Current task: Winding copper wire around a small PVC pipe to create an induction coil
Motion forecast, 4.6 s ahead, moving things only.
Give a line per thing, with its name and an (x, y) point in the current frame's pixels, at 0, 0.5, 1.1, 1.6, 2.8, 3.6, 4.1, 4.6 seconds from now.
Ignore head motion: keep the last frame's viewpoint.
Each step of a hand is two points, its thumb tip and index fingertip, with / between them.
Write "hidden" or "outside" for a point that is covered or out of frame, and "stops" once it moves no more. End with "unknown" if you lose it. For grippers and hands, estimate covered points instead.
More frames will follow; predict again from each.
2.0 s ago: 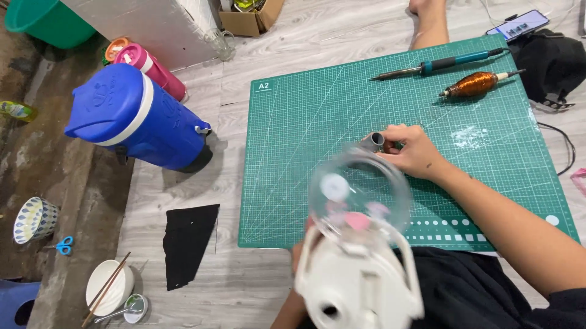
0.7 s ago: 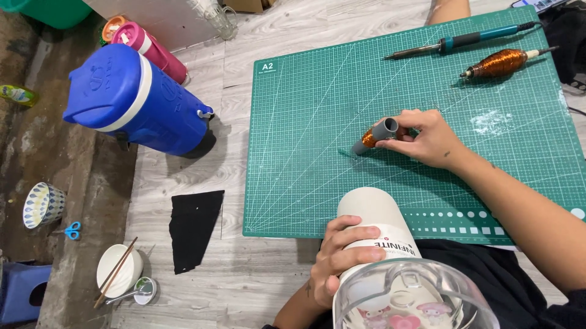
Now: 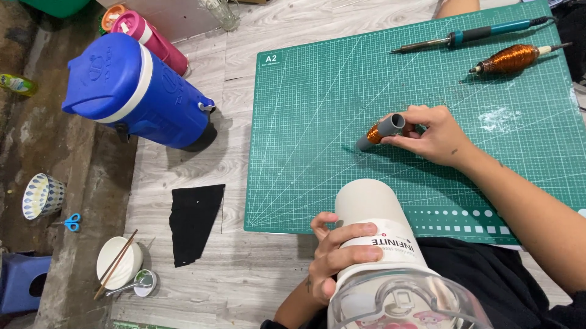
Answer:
white water bottle with clear flip lid: (380, 239) (377, 237) (374, 234) (374, 237) (183, 155) (204, 164) (213, 163) (213, 163)
gray PVC pipe with copper coil: (380, 132) (379, 131) (379, 129) (379, 128) (378, 127) (378, 124) (380, 125) (400, 108)
left hand: (330, 285)/(375, 259) (356, 281)/(357, 270) (383, 273)/(338, 280) (344, 279)/(358, 264) (204, 147)/(151, 169) (220, 160)/(173, 171) (359, 156)/(351, 112) (392, 124)/(415, 85)
right hand: (388, 144)/(383, 126) (388, 143)/(382, 125) (388, 140)/(381, 124) (388, 141)/(382, 123) (384, 135)/(380, 116) (382, 131)/(378, 113) (382, 135)/(382, 117) (396, 121)/(401, 103)

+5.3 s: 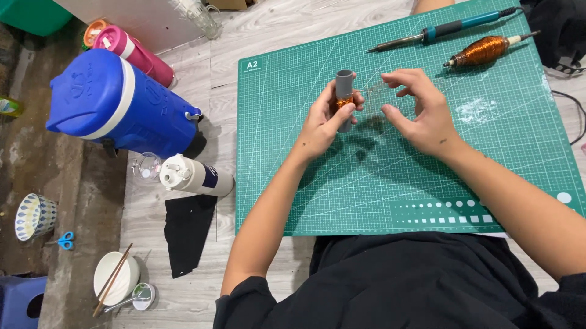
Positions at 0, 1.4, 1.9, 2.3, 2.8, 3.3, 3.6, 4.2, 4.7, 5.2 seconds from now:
gray PVC pipe with copper coil: (344, 99) (313, 86) (277, 79) (306, 92) (325, 101) (304, 92) (294, 89) (285, 87) (282, 87) (280, 85)
loose thin copper wire: (371, 91) (358, 142) (356, 154) (373, 152) (390, 146) (392, 154) (385, 152) (379, 149) (377, 145) (376, 144)
left hand: (352, 105)/(355, 76) (315, 84)/(315, 59) (271, 70)/(277, 51) (301, 84)/(318, 67) (324, 93)/(342, 78) (304, 83)/(314, 65) (295, 80)/(303, 63) (287, 79)/(293, 60) (285, 77)/(291, 60) (282, 75)/(287, 59)
right hand: (381, 105)/(382, 74) (369, 138)/(359, 135) (366, 157)/(356, 150) (373, 123)/(365, 108) (383, 105)/(381, 104) (448, 49)/(446, 48) (485, 30)/(485, 30) outside/(567, 29) outside/(574, 25) outside/(579, 36)

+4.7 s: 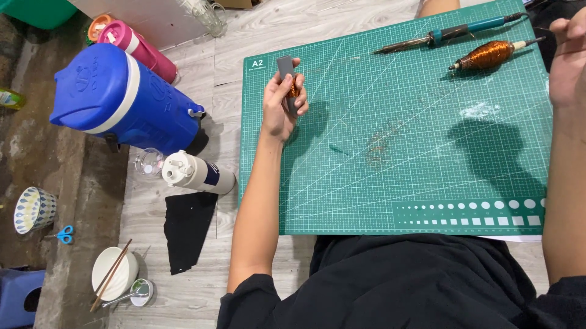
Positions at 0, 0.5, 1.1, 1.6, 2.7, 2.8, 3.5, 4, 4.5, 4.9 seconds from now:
gray PVC pipe with copper coil: (287, 85) (286, 83) (304, 89) (326, 101) (340, 104) (339, 103) (343, 105) (338, 101) (351, 111) (352, 112)
loose thin copper wire: (380, 146) (379, 145) (389, 150) (399, 153) (411, 159) (410, 160) (413, 162) (415, 160) (416, 164) (419, 164)
left hand: (291, 76)/(298, 59) (288, 73)/(294, 58) (310, 82)/(317, 66) (333, 97)/(344, 82) (347, 98)/(359, 85) (348, 97)/(358, 85) (352, 102)/(360, 94) (352, 100)/(355, 93) (361, 113)/(364, 107) (361, 115)/(364, 109)
right hand: outside/(579, 32) outside/(583, 43) (500, 42)/(498, 32) (491, 95)/(505, 95) (385, 128)/(382, 127) (387, 126)/(383, 125) (392, 113)/(389, 115) (398, 113)/(400, 111) (392, 110)/(386, 106) (389, 111)/(383, 109)

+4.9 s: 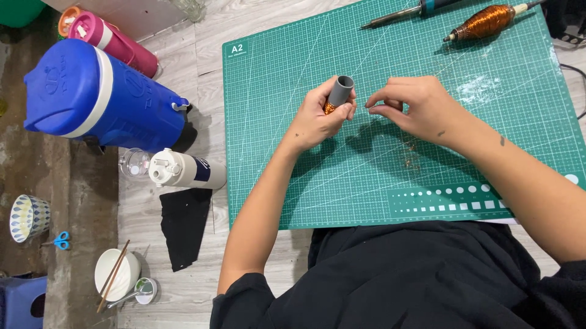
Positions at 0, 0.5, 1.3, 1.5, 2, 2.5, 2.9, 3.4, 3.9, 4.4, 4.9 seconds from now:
gray PVC pipe with copper coil: (336, 99) (330, 94) (323, 90) (326, 91) (328, 92) (339, 99) (345, 102) (347, 103) stops
loose thin copper wire: (410, 151) (407, 151) (407, 149) (408, 150) (407, 148) (400, 146) (407, 145) (407, 147) (412, 149) stops
left hand: (345, 101)/(348, 94) (345, 95)/(348, 89) (336, 92)/(339, 85) (341, 94)/(342, 88) (346, 94)/(345, 89) (355, 105)/(357, 95) (361, 112)/(361, 98) (363, 110)/(362, 105) (365, 116)/(369, 106) stops
right hand: (374, 94)/(368, 93) (374, 103)/(369, 105) (378, 110)/(371, 105) (378, 111)/(371, 106) (375, 111)/(368, 103) (376, 112)/(369, 86) (377, 109)/(369, 88) (376, 111)/(369, 83) (374, 119)/(366, 87) (373, 115)/(367, 86) (378, 114)/(375, 92)

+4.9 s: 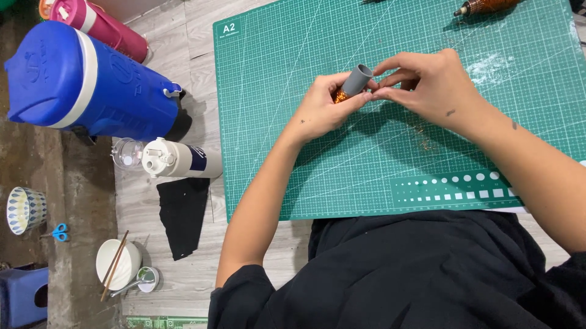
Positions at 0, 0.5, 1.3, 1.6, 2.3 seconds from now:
gray PVC pipe with copper coil: (353, 85) (352, 86) (348, 85) (347, 82) (339, 76)
loose thin copper wire: (421, 134) (422, 135) (423, 136) (425, 136) (434, 140)
left hand: (370, 97)/(374, 91) (370, 98)/(372, 97) (368, 94)/(369, 95) (367, 89)/(369, 91) (359, 80)/(363, 79)
right hand: (381, 97)/(378, 72) (379, 99)/(379, 79) (379, 98)/(385, 88) (383, 92)/(385, 87) (383, 103)/(381, 99)

